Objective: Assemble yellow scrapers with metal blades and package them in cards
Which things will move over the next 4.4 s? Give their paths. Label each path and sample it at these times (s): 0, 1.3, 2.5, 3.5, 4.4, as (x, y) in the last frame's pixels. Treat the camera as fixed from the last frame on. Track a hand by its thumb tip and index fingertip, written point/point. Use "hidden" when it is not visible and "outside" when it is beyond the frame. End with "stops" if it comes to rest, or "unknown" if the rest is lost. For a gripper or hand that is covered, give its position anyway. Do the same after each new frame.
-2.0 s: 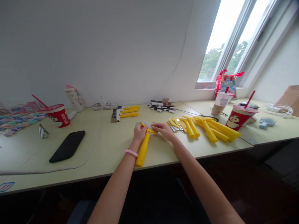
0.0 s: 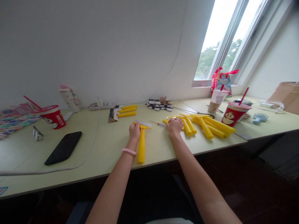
yellow plastic clamp plate: hidden (150, 118) (144, 127) (144, 127) (146, 125)
left hand: (140, 122)/(139, 126) (141, 123)/(140, 126) (137, 123)/(139, 124) (137, 124)/(140, 124) (148, 124)/(150, 126)
right hand: (170, 122)/(169, 123) (154, 121)/(151, 121) (149, 127)/(147, 126) (148, 127)/(149, 127) (150, 125)/(152, 125)

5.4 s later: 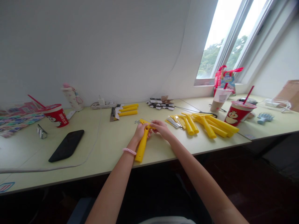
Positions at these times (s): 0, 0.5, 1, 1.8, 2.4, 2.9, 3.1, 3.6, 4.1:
yellow scraper handle: (143, 143) (139, 135) (139, 136) (139, 134) (141, 138) (141, 138) (141, 138) (140, 142) (142, 144)
yellow plastic clamp plate: (146, 123) (129, 123) (130, 123) (129, 122) (135, 122) (136, 122) (136, 123) (144, 124) (149, 127)
left hand: (149, 124)/(150, 126) (130, 122)/(130, 123) (132, 122)/(133, 122) (130, 123)/(131, 123) (136, 122)/(138, 123) (136, 122)/(138, 123) (137, 122)/(139, 123) (144, 123)/(145, 125) (151, 127)/(149, 128)
right hand: (150, 124)/(150, 126) (151, 126)/(148, 126) (147, 124)/(143, 123) (146, 123)/(143, 122) (150, 123)/(146, 121) (150, 123)/(146, 123) (151, 122)/(147, 121) (157, 122)/(154, 123) (159, 123)/(157, 123)

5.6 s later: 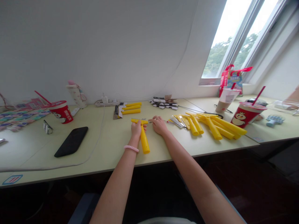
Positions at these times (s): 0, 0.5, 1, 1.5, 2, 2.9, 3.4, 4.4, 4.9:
yellow plastic clamp plate: (140, 121) (139, 121) (139, 122) (140, 121) (146, 122) (147, 122) (154, 123) stops
left hand: (141, 121)/(142, 122) (140, 121)/(141, 121) (141, 121)/(141, 121) (142, 121)/(142, 121) (148, 122)/(148, 123) (149, 122)/(149, 123) (154, 128)/(155, 120) (153, 131)/(155, 122) (153, 131)/(155, 121)
right hand: (154, 122)/(148, 120) (151, 123)/(147, 123) (149, 125)/(148, 126) (152, 124)/(150, 124) (153, 123)/(151, 123) (152, 122)/(153, 122) (157, 121)/(157, 121) stops

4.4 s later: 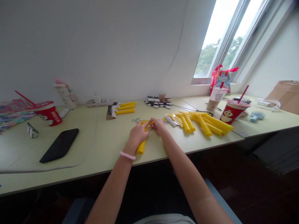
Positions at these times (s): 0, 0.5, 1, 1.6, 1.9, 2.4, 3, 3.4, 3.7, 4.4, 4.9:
yellow scraper handle: (143, 139) (143, 140) (141, 138) (137, 129) (133, 128) (133, 130) stops
yellow plastic clamp plate: (147, 123) (148, 123) (146, 120) (138, 111) (141, 114) (142, 118) stops
left hand: (147, 131)/(149, 121) (147, 130)/(149, 120) (144, 129)/(146, 120) (140, 118)/(136, 111) (139, 118)/(139, 113) (140, 122)/(142, 115) stops
right hand: (151, 120)/(151, 121) (150, 120)/(151, 120) (150, 116)/(149, 119) (148, 121)/(147, 121) (151, 122)/(150, 123) (148, 119)/(149, 121) (147, 121)/(148, 121) (162, 119)/(161, 119) (163, 120)/(163, 121) (164, 117)/(161, 117) (163, 117)/(160, 117)

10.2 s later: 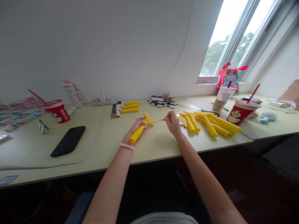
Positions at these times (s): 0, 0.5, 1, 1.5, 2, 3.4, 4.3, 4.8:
yellow plastic clamp plate: (149, 119) (149, 119) (149, 119) (148, 119) (148, 119) (139, 114) (146, 116) (152, 120)
left hand: (147, 124)/(146, 117) (147, 124)/(146, 117) (146, 123)/(146, 117) (146, 123)/(146, 117) (147, 124)/(147, 117) (139, 118)/(136, 112) (144, 121)/(144, 114) (147, 125)/(151, 118)
right hand: (166, 117)/(167, 116) (166, 117)/(166, 118) (167, 117)/(167, 116) (166, 117)/(166, 118) (166, 117)/(166, 118) (152, 120)/(152, 120) (157, 118)/(158, 120) (151, 117)/(152, 119)

